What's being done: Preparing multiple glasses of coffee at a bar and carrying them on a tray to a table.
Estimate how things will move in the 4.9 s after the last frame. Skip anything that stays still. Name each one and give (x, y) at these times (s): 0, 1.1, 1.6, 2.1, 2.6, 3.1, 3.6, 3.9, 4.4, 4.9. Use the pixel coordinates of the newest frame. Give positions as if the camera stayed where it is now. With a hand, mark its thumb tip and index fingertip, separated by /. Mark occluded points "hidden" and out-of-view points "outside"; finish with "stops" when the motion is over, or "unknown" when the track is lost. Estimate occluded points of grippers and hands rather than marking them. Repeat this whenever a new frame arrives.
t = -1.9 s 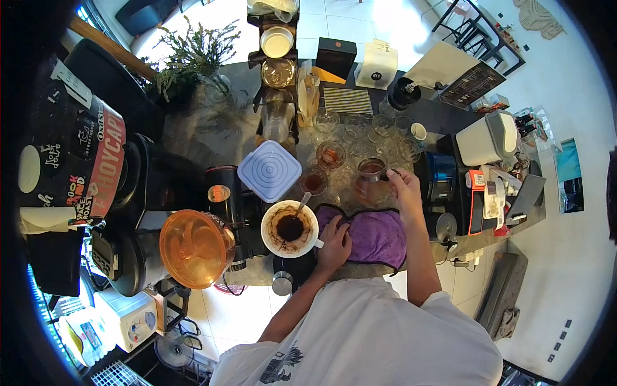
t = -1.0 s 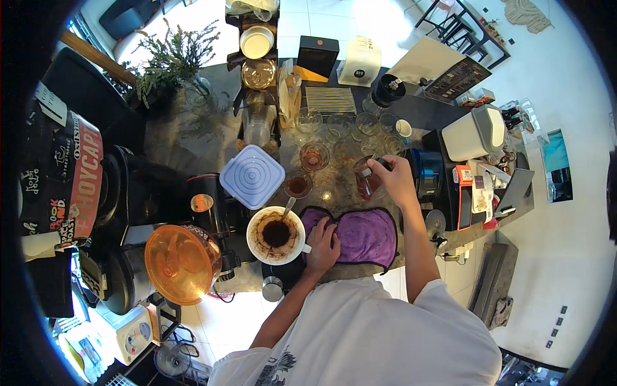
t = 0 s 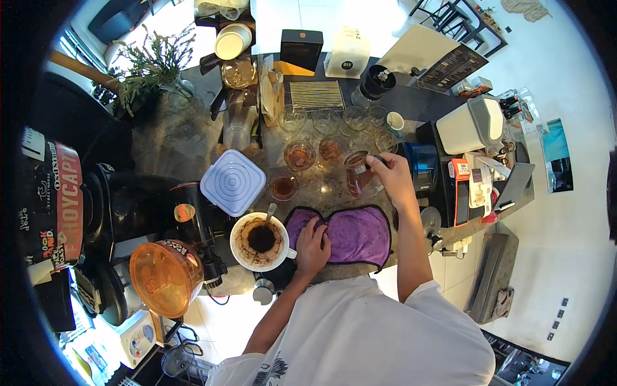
glass coffee server: (361, 175) (382, 170) (381, 168) (380, 166) (387, 164) (401, 163) (405, 159) (406, 159) (408, 157) (408, 153)
right hand: (368, 157)/(370, 169) (380, 153)/(387, 161) (379, 152)/(392, 161) (379, 153)/(392, 161) (385, 152)/(394, 159) (406, 146)/(412, 156) (406, 143)/(415, 151) (405, 142)/(417, 147) (404, 141)/(415, 141) (404, 145)/(414, 142)

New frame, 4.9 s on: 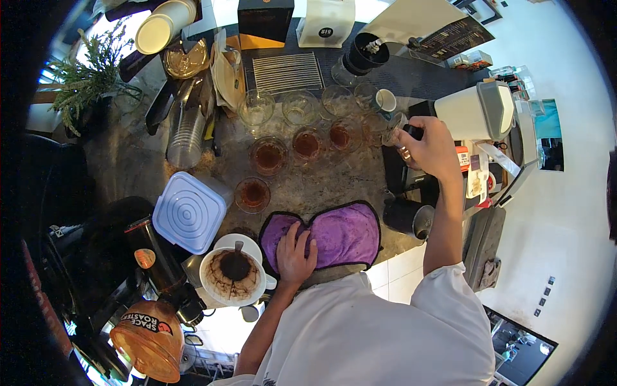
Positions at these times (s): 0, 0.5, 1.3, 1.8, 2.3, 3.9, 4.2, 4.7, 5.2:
glass coffee server: (403, 143) (403, 136) (415, 121) (406, 95) (405, 91) (394, 91) (390, 91) (416, 96) (347, 243)
right hand: (398, 134)/(410, 130) (397, 140)/(408, 130) (418, 115)/(427, 123) (395, 111)/(402, 107) (389, 112)/(397, 104) (386, 124)/(389, 121) (388, 128)/(387, 125) (397, 118)/(402, 116) (358, 228)/(353, 232)

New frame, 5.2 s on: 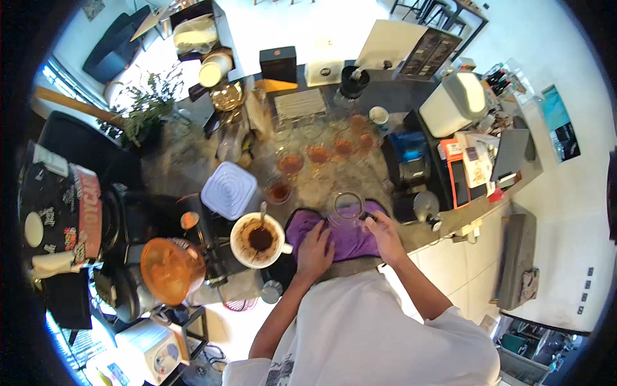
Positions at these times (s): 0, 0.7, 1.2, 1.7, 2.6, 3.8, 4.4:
glass coffee server: (348, 212) (343, 240) (343, 240) (343, 240) hidden hidden hidden
white coffee dripper with filter: (257, 240) (257, 240) (258, 233) (279, 234) (349, 220) (355, 221) (355, 221)
black gooseneck kettle: (419, 207) (419, 207) (419, 207) (419, 207) (419, 207) (407, 201) (423, 200)
left hand: (332, 243)/(328, 229) (265, 270)/(247, 260) (246, 250)/(243, 233) (258, 251)/(258, 230) (331, 237)/(326, 213) (316, 225)/(311, 217) (312, 235)/(311, 232)
right hand: (367, 218)/(364, 223) (330, 224)/(329, 206) (297, 219)/(279, 209) (324, 224)/(302, 209) (385, 222)/(367, 206) (425, 203)/(427, 217) (445, 202)/(448, 210)

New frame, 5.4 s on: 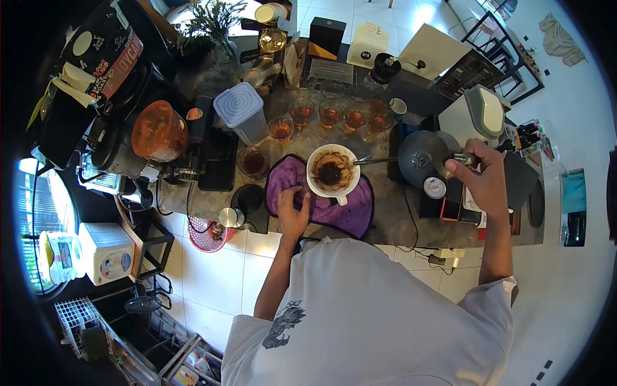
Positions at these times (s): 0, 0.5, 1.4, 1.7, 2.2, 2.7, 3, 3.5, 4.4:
black gooseneck kettle: (425, 159) (425, 145) (400, 132) (405, 143) (402, 154) (400, 154) (387, 155) (371, 158) (387, 138)
left hand: (307, 195)/(301, 189) (307, 195)/(301, 189) (337, 168)/(323, 137) (368, 180)/(357, 125) (389, 248)/(383, 185) (390, 252)/(387, 187) (384, 249)/(379, 186) (383, 259)/(369, 193) (397, 235)/(378, 167)
right hand: (446, 163)/(466, 165) (449, 145)/(476, 145) (425, 131)/(452, 125) (428, 145)/(455, 136) (429, 155)/(459, 156) (426, 159)/(453, 155) (413, 161)/(436, 153) (395, 159)/(416, 150) (409, 140)/(431, 141)

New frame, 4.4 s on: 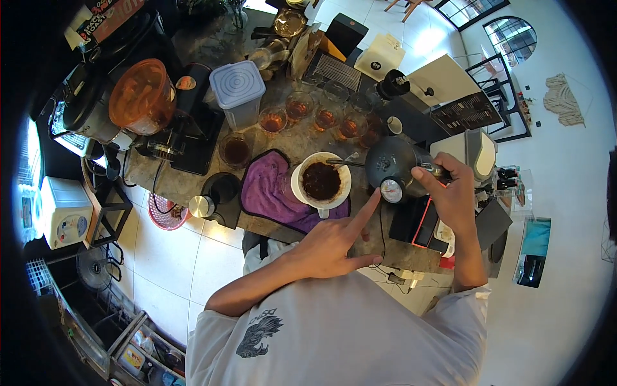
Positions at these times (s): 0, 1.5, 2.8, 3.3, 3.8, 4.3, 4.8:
black gooseneck kettle: (393, 165) (405, 173) (466, 194) (423, 195) (391, 217) (374, 244) (379, 234)
left hand: (378, 260)/(373, 190) (341, 264)/(333, 257) (303, 205)/(287, 167) (301, 204)/(284, 167) (299, 206)/(285, 169) (297, 205)/(285, 170) (278, 211)/(266, 180)
right hand: (412, 172)/(431, 177) (427, 182)/(452, 183) (488, 206)/(515, 207) (442, 201)/(466, 200) (401, 226)/(406, 239) (387, 260)/(379, 266) (375, 243)/(365, 250)

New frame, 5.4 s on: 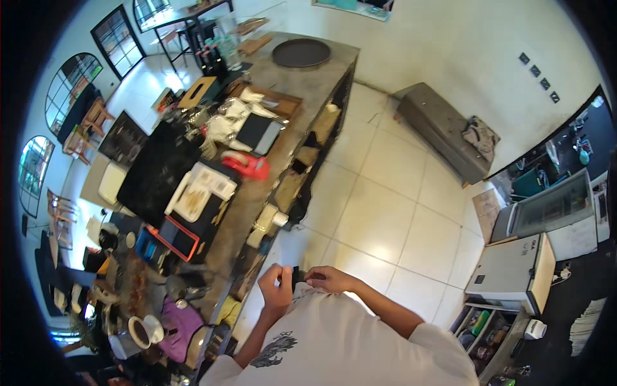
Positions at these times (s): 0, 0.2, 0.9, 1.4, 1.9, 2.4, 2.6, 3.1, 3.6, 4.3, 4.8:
round dark serving tray: (301, 53) (301, 53) (301, 53) (304, 55) (375, 77) (404, 186) (420, 255) (356, 329) outside outside outside
small glass of coffee: (139, 261) (139, 261) (139, 261) (139, 261) (139, 261) (139, 261) (139, 261) (139, 261) (139, 261) (139, 261) (123, 261)
left hand: (286, 266)/(282, 277) (325, 201)/(323, 204) (293, 82)/(296, 91) (289, 81)/(286, 88) (379, 120)/(368, 123) (427, 213)/(409, 221) (432, 285)/(413, 287) (388, 339)/(370, 335) outside outside outside
right hand: (307, 283)/(303, 279) (336, 243)/(330, 242) (387, 132)/(385, 133) (399, 111)/(396, 110) (398, 94)/(392, 101) (374, 170)/(368, 180) (377, 218)/(366, 226) (306, 262)/(310, 260) (160, 276)/(169, 274) (149, 257)/(135, 235) (124, 260)/(105, 238)

